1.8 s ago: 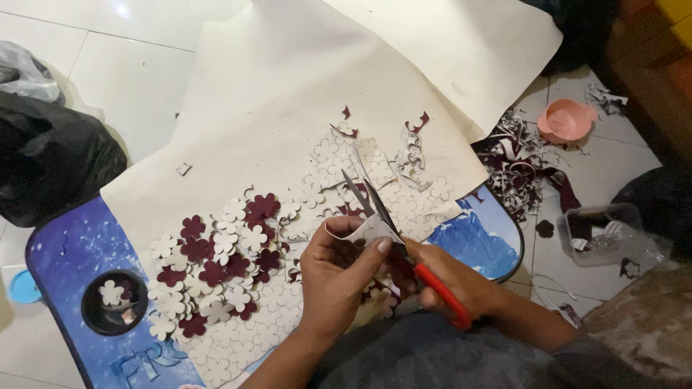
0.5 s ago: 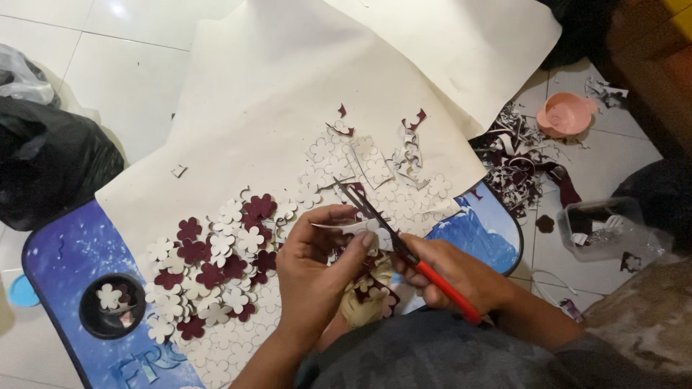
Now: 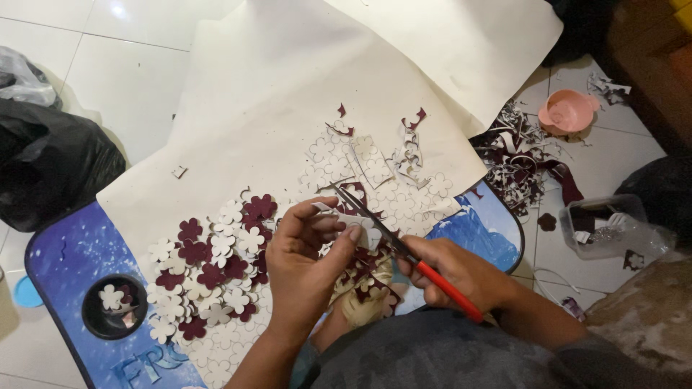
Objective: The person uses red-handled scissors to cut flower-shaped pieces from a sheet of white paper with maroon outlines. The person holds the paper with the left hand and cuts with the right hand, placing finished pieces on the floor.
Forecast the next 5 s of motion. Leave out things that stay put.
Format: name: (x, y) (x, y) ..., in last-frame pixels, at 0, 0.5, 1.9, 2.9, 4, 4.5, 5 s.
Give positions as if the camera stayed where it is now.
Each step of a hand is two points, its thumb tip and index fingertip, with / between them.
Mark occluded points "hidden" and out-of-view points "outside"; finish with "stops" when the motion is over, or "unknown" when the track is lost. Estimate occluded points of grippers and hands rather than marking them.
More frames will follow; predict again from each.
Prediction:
left hand: (354, 234)/(335, 203) (339, 224)/(314, 192) (349, 229)/(316, 186) (357, 233)/(333, 194) (369, 235)/(360, 226) (371, 236)/(359, 213) (361, 235)/(341, 204)
right hand: (430, 291)/(413, 276) (431, 294)/(419, 282) (429, 299)/(409, 272) (419, 294)/(390, 257) (413, 295)/(372, 237) (426, 288)/(370, 242) (430, 288)/(389, 266)

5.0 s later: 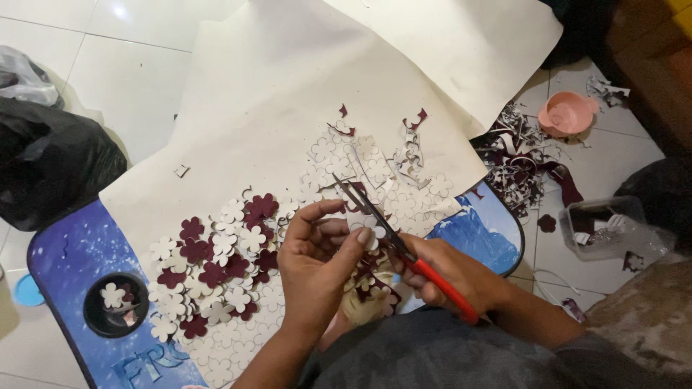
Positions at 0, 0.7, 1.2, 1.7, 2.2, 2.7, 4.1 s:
small white paper flower piece: (364, 228) (350, 226) (357, 227) (356, 221) (355, 219) (355, 219) (368, 233)
left hand: (361, 235)/(342, 204) (339, 223)/(314, 191) (363, 239)/(337, 199) (353, 233)/(323, 190) (341, 228)/(308, 187) (339, 227)/(316, 193) (371, 241)/(363, 223)
right hand: (430, 287)/(390, 266) (431, 295)/(417, 279) (422, 295)/(385, 256) (433, 295)/(411, 278) (429, 301)/(415, 280) (424, 302)/(414, 280) (410, 292)/(395, 255)

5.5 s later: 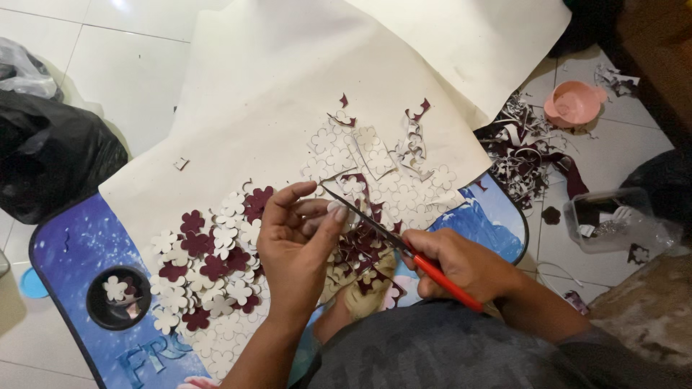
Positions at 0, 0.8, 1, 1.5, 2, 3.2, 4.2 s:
small white paper flower piece: (343, 214) (358, 220) (359, 221) (360, 215) (358, 213) (370, 219) (376, 227)
left hand: (338, 214)/(317, 188) (363, 231)/(337, 190) (365, 232)/(336, 187) (360, 229)/(329, 180) (348, 223)/(315, 175) (364, 225)/(353, 204) (371, 231)/(361, 210)
right hand: (419, 288)/(417, 272) (412, 293)/(397, 254) (416, 290)/(398, 253) (432, 294)/(415, 265) (424, 296)/(419, 269) (427, 291)/(381, 252) (430, 284)/(390, 248)

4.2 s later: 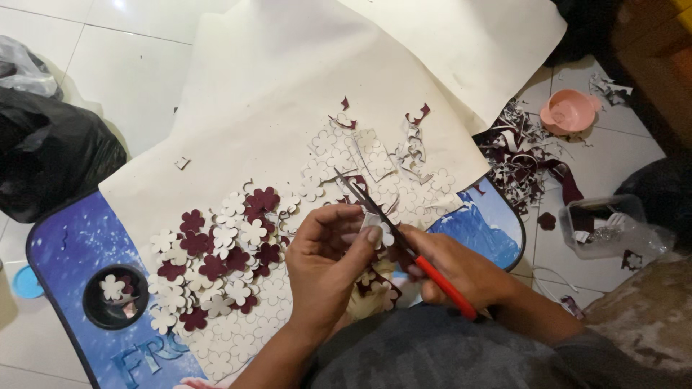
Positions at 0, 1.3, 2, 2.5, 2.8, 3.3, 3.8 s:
small white paper flower piece: (375, 229) (358, 226) (354, 226) (352, 223) (357, 227) (352, 222) (351, 218)
left hand: (370, 233)/(361, 212) (362, 229)/(339, 198) (357, 234)/(331, 191) (355, 227)/(325, 189) (360, 231)/(332, 192) (350, 227)/(314, 185) (342, 222)/(308, 181)
right hand: (429, 287)/(389, 251) (426, 295)/(401, 261) (432, 294)/(416, 274) (422, 296)/(395, 265) (421, 292)/(391, 258) (432, 294)/(415, 275) (430, 297)/(417, 278)

